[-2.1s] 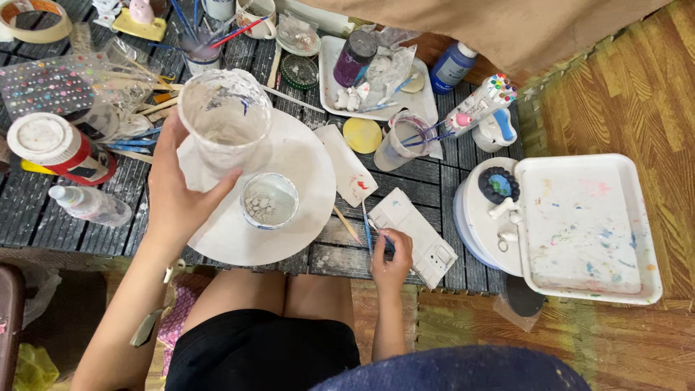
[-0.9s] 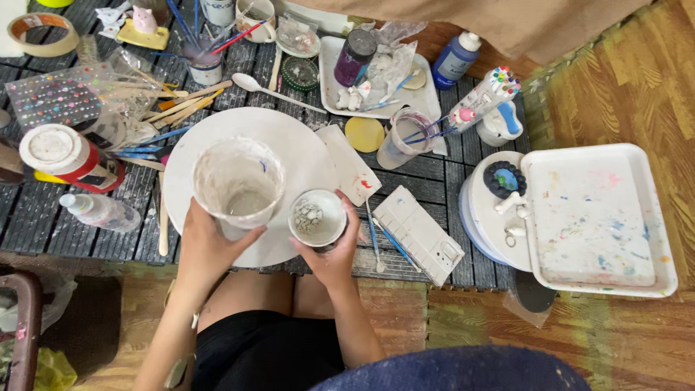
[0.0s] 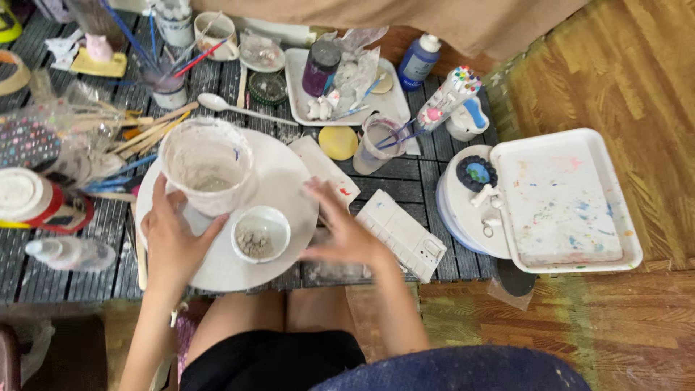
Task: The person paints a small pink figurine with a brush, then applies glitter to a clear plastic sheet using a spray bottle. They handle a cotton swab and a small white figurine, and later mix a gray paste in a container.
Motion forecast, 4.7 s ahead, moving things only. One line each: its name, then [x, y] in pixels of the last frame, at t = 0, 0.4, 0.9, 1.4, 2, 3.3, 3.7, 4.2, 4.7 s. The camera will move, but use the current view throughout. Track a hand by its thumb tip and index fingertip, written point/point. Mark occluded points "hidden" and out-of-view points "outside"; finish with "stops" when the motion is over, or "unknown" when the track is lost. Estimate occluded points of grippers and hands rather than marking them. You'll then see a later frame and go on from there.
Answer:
large clay-stained plastic cup: [208, 166] [244, 194] [239, 193] [222, 177] [200, 168] [205, 176] [183, 165] [152, 152] [159, 150]
small gray clay lump: hidden hidden hidden hidden [295, 184] [260, 215] stops
large pale clay lump: [349, 76] [349, 76] [349, 76] [349, 76] [349, 76] [375, 64] [376, 69] [243, 185] [226, 187]
left hand: [225, 220]/[162, 176] [246, 236]/[197, 181] [242, 232]/[219, 188] [233, 222]/[218, 185] [227, 217]/[196, 178] [232, 225]/[208, 193] [217, 216]/[180, 186] [205, 206]/[154, 183] [207, 206]/[160, 181]
right hand: [302, 257]/[304, 189] [381, 87]/[384, 70] [362, 77]/[370, 62] [371, 63]/[377, 63] [295, 191]/[292, 190] [375, 75]/[384, 54] [377, 83]/[383, 57] [256, 203]/[230, 171] [357, 106]/[357, 110]

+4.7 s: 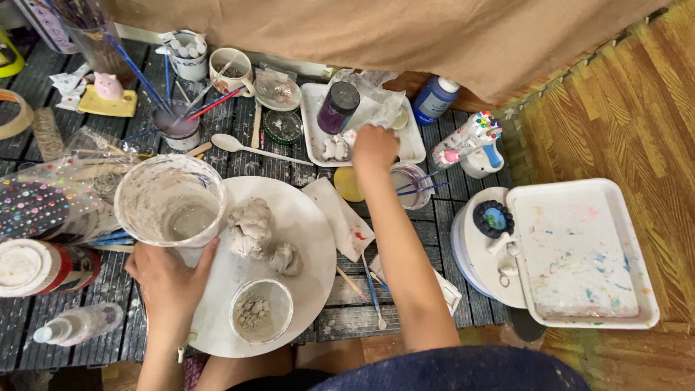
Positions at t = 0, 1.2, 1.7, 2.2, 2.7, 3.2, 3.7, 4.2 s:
large clay-stained plastic cup: [173, 204] [175, 204] [158, 206] [152, 215] stops
small cup of clay bits: [261, 311] [261, 311] [261, 311] [261, 311] [251, 313] [248, 321] [249, 318] [239, 317]
left hand: [215, 246]/[167, 223] [214, 247]/[168, 221] [202, 258]/[111, 220] [221, 337]/[194, 305] [254, 346]/[217, 309] [268, 347]/[219, 304] [269, 343]/[221, 304] [263, 345]/[210, 298]
right hand: [367, 134]/[366, 138] [292, 187]/[298, 184] [264, 295]/[264, 289] [255, 309]/[252, 307] [258, 311]/[265, 304] [258, 311]/[251, 302] [257, 313]/[260, 299] [253, 305]/[251, 293]

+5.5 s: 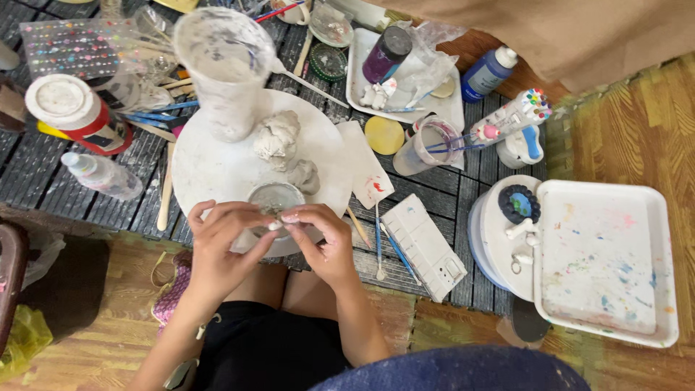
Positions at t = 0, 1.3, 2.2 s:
small cup of clay bits: [276, 205] [279, 215] [284, 217]
round yellow sponge: [384, 134] [373, 123] [447, 139]
left hand: [274, 233]/[269, 222] [283, 248]/[245, 186] [288, 250]/[259, 192]
right hand: [295, 227]/[295, 218] [386, 132]/[388, 117] [466, 140]/[470, 135]

